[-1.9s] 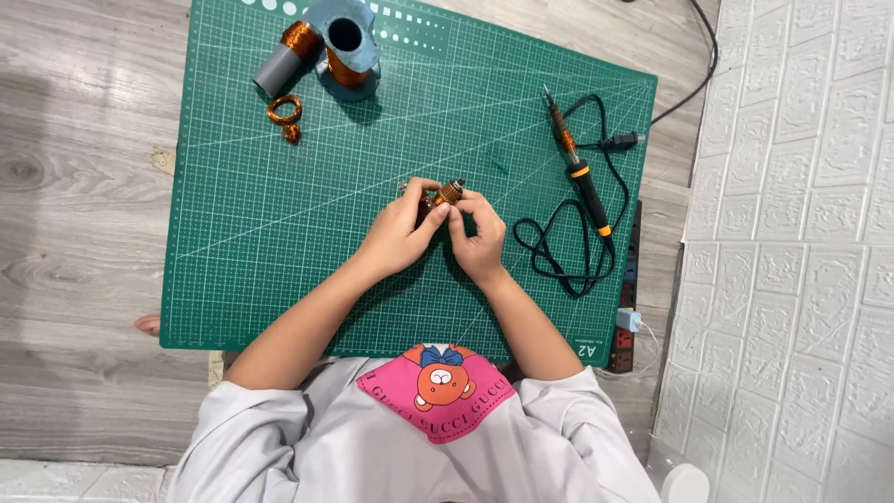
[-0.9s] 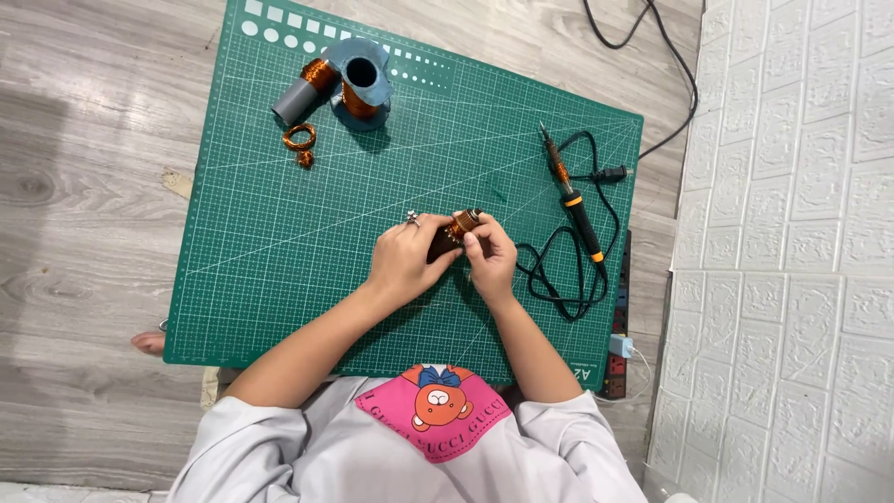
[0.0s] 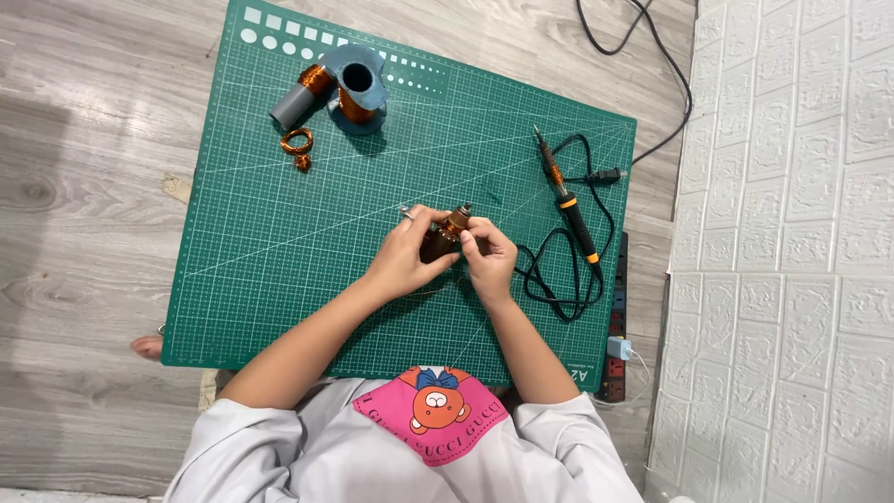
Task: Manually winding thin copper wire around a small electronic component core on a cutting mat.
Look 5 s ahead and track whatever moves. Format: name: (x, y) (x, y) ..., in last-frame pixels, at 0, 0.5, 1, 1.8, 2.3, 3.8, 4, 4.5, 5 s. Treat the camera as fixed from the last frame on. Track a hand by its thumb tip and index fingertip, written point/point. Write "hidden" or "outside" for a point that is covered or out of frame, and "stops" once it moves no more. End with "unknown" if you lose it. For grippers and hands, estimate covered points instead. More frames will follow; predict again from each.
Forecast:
small motor armature with copper windings: (444, 238) (441, 234) (446, 232) (442, 230) (443, 233) (444, 227) (441, 225) (449, 214) (458, 230)
left hand: (454, 260)/(446, 218) (449, 250)/(448, 209) (447, 244)/(448, 211) (445, 249)/(444, 204) (443, 255)/(444, 215) (448, 246)/(445, 206) (448, 246)/(443, 210) (450, 232)/(439, 199) (383, 408)/(409, 351)
right hand: (460, 232)/(462, 244) (459, 228)/(460, 234) (464, 222)/(460, 224) (463, 221)/(460, 223) (460, 224)/(455, 224) (460, 219)/(455, 221) (463, 220)/(459, 222) (471, 194)/(474, 196) (477, 207)/(480, 206)

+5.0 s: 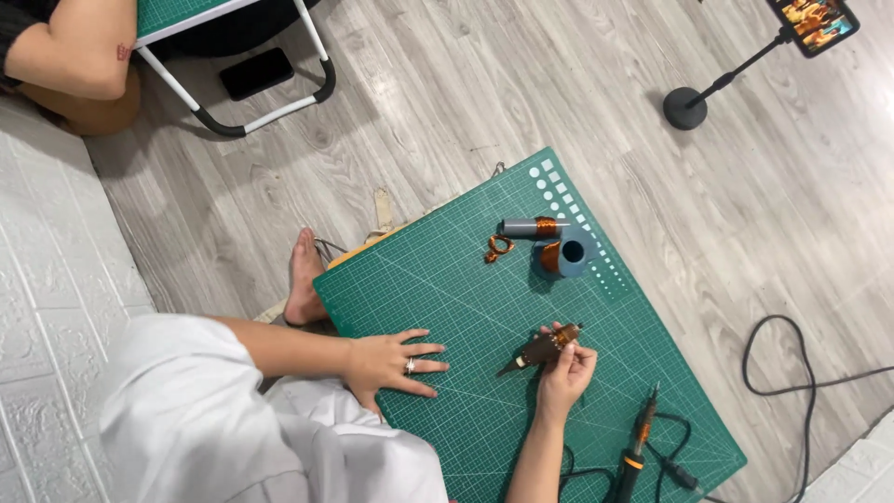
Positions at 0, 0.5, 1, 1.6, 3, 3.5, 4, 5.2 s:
small motor armature with copper windings: (541, 349) (530, 350) (558, 344) (593, 304) (587, 304) (587, 303) (591, 300) (537, 396)
left hand: (378, 413)/(435, 393) (365, 400)/(425, 390) (674, 130)/(728, 82) (700, 69)/(763, 39) (673, 69)/(736, 35) (672, 70)/(732, 33) (668, 79)/(736, 53) (372, 434)/(373, 446)
right hand: (568, 346)/(571, 349) (555, 348)/(558, 351) (581, 340)/(581, 345) (602, 303)/(604, 306) (596, 304)/(599, 308) (596, 303)/(599, 306) (602, 300)/(601, 304) (569, 389)/(566, 390)

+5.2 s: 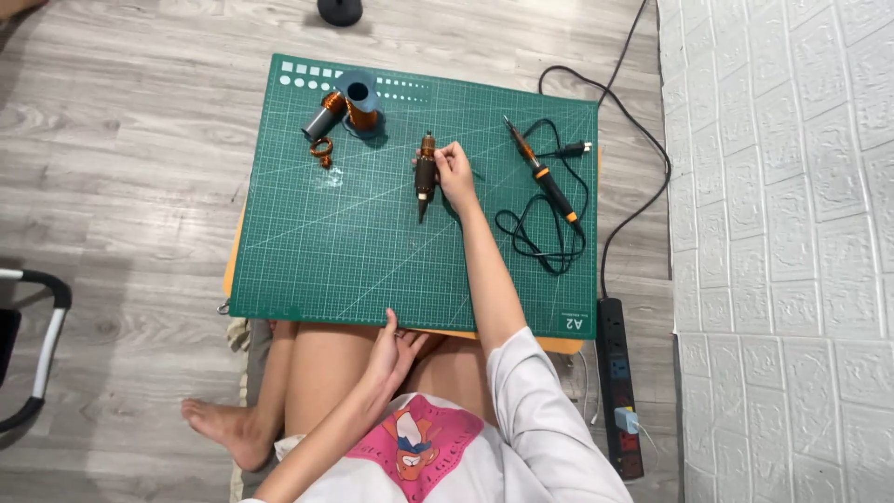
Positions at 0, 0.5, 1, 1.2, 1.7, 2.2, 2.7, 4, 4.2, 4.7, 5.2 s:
small motor armature with copper windings: (425, 172) (408, 184) (410, 170) (413, 172) (418, 183) (425, 195) (417, 199) stops
left hand: (387, 310)/(398, 316) (378, 325)/(399, 321) (378, 311)/(406, 311) (388, 317)/(401, 315) (368, 325)/(376, 336) (431, 198)/(417, 169) (423, 204)/(417, 167) (426, 205)/(422, 167) (422, 202)/(417, 170) (423, 203)/(419, 168) (419, 191)/(423, 181)
right hand: (431, 146)/(431, 150) (417, 163)/(423, 167) (418, 151)/(423, 155) (421, 151)/(427, 155) (427, 165)/(433, 169) (436, 184)/(437, 188) (428, 184)/(429, 187) (432, 186)/(435, 190) (431, 186)/(434, 189) (430, 187)/(433, 190) (428, 192)/(431, 206)

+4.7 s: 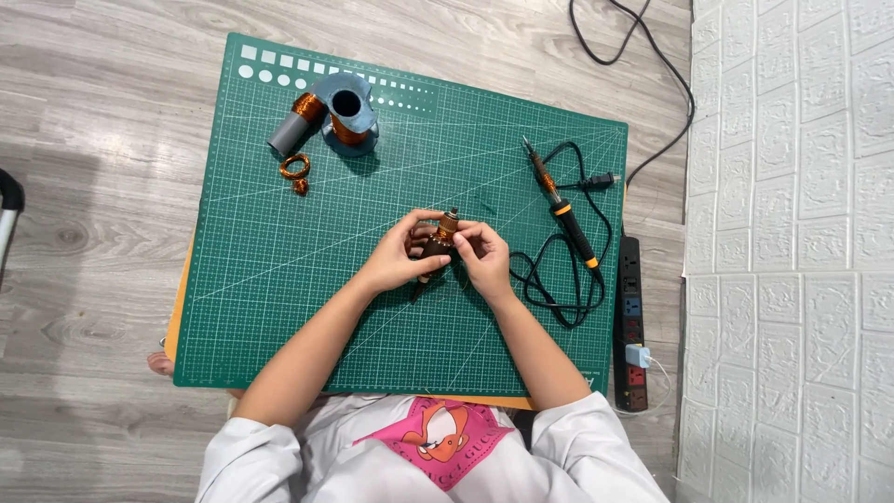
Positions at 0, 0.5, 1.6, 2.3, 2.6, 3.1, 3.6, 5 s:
small motor armature with copper windings: (437, 247) (438, 248) (435, 252) (435, 250) (433, 251) (432, 249) (429, 245) (398, 241)
left hand: (446, 265)/(443, 215) (441, 243)/(445, 224) (449, 255)/(442, 225) (440, 243)/(439, 219) (433, 236)/(440, 220) (434, 236)/(437, 227) (434, 237)/(435, 224) (401, 209)/(407, 212)
right hand: (454, 236)/(456, 238) (451, 243)/(452, 257) (455, 242)/(461, 257) (457, 239)/(462, 252) (455, 238)/(458, 252) (447, 245)/(447, 258) (444, 248)/(448, 261) (434, 274)/(439, 278)

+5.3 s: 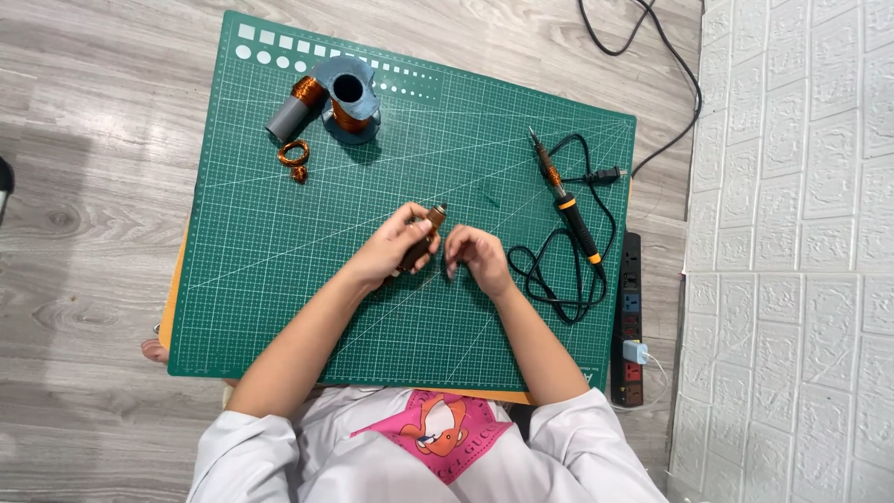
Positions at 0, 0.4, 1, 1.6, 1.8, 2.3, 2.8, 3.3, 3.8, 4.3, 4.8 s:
small motor armature with copper windings: (419, 242) (432, 242) (432, 244) (432, 243) (430, 243) (432, 243) (437, 243) (441, 248) (442, 245) stops
left hand: (425, 221)/(433, 218) (437, 236)/(440, 228) (439, 239)/(440, 226) (446, 263)/(444, 231) (442, 261)/(442, 229) (442, 257)/(446, 230) (442, 253)/(449, 217) (443, 247)/(450, 212) (451, 263)/(449, 217) (451, 256)/(439, 218) (448, 256)/(440, 217)
right hand: (483, 233)/(449, 254) (445, 259)/(442, 274) (453, 243)/(462, 265) (449, 245)/(460, 264) (448, 245)/(454, 264) (450, 243)/(450, 260) (453, 245)/(459, 266) (463, 244)/(471, 264) (460, 238)/(469, 261) stops

